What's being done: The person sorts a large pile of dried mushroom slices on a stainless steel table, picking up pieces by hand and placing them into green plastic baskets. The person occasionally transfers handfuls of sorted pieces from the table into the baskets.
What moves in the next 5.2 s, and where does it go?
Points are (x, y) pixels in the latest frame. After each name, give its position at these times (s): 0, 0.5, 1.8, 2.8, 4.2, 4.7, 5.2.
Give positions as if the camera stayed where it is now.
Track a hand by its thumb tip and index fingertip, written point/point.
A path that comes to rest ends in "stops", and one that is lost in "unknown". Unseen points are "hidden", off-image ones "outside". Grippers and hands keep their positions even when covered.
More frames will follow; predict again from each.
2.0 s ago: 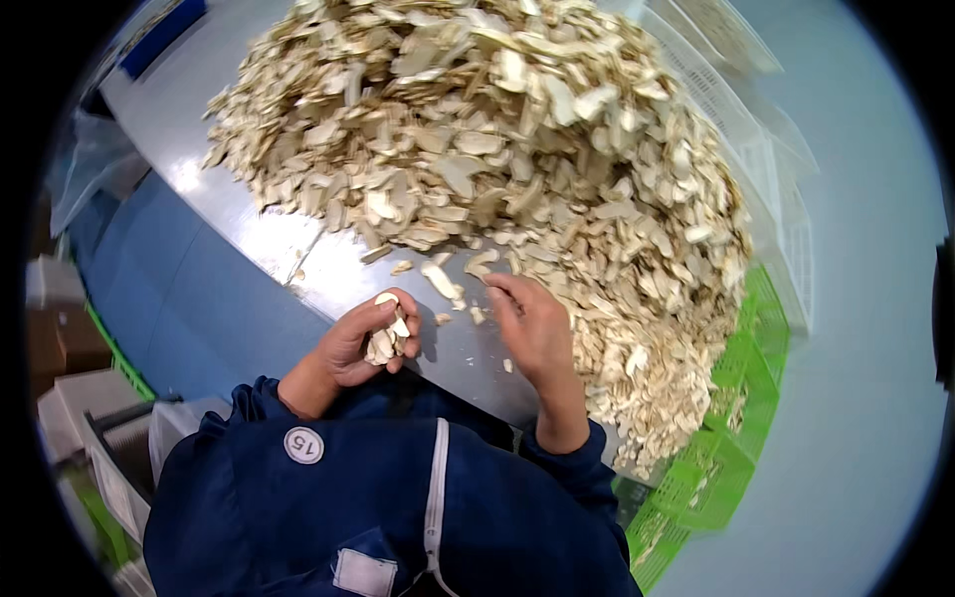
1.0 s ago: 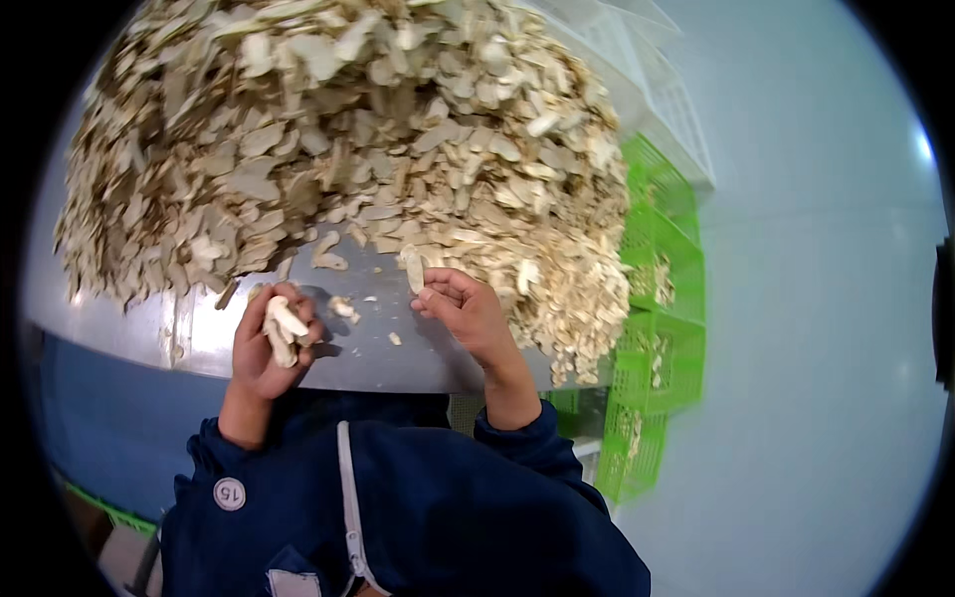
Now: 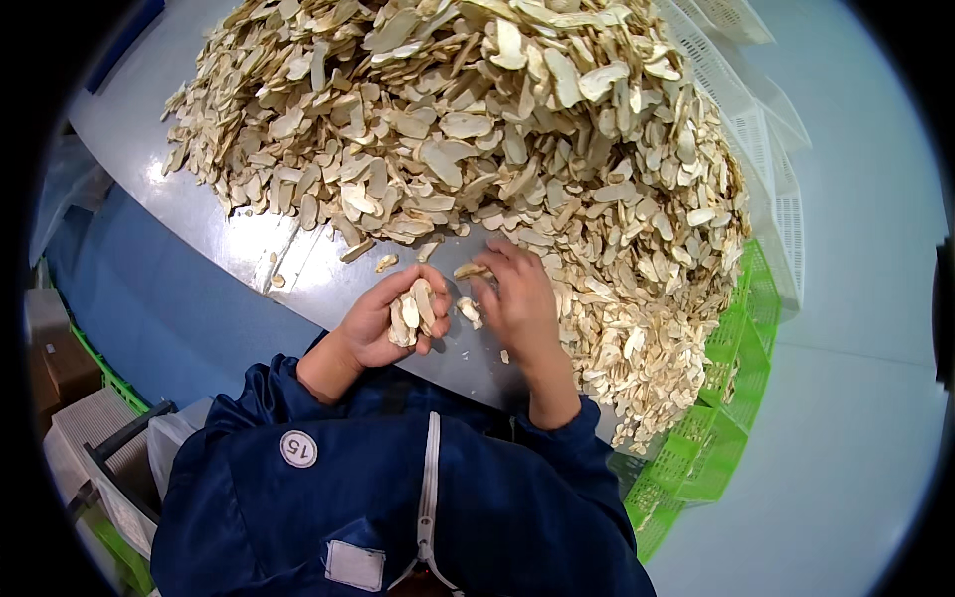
handful of dried mushroom slices: (412, 313) (412, 312) (413, 312) (412, 312) (400, 302) (396, 298) (396, 309)
curved mushroom slice: (472, 270) (483, 282) (510, 319) (511, 323) hidden hidden hidden
left hand: (410, 263)/(437, 284) (412, 262)/(439, 284) (411, 263)/(441, 283) (410, 262)/(440, 282) (398, 254)/(425, 272) (396, 251)/(424, 269) (389, 261)/(418, 275)
right hand: (484, 278)/(490, 255) (483, 284)/(493, 267) (515, 334)/(521, 320) (540, 338)/(545, 326) (537, 301)/(541, 295) (613, 327)/(617, 313) (507, 325)/(506, 300)

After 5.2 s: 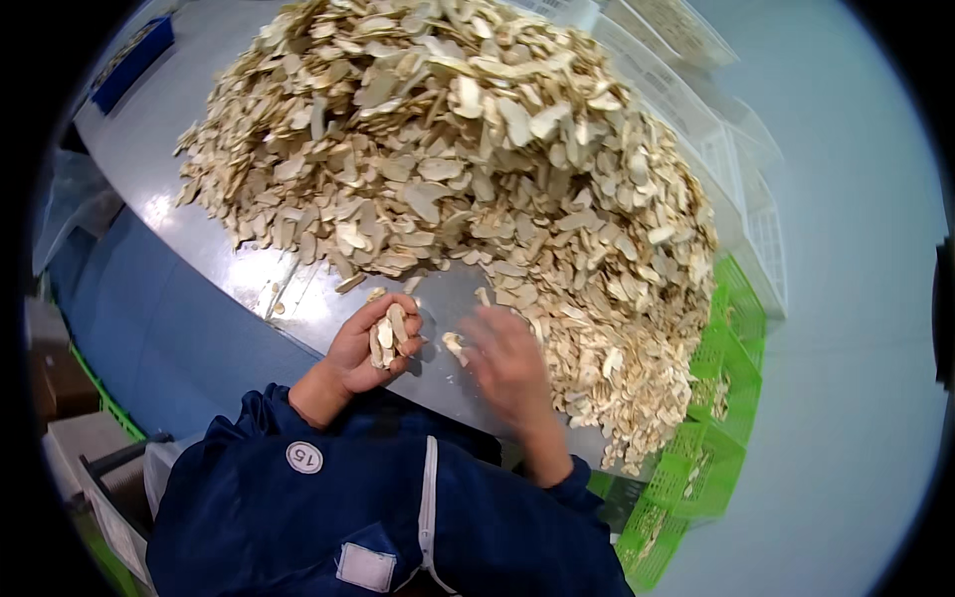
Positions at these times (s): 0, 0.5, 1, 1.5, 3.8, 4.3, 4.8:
handful of dried mushroom slices: (388, 337) (294, 344) (328, 341) (294, 328) (383, 322) (378, 322) (359, 342)
left hand: (382, 294)/(407, 306) (282, 305)/(303, 308) (317, 301)/(335, 303) (282, 291)/(303, 291) (381, 283)/(404, 292) (376, 285)/(396, 294) (353, 302)/(376, 311)
right hand: (489, 350)/(487, 327) (377, 323)/(359, 303) (426, 322)/(413, 301) (355, 326)/(335, 297) (589, 373)/(588, 357) (621, 360)/(612, 344) (458, 314)/(449, 298)

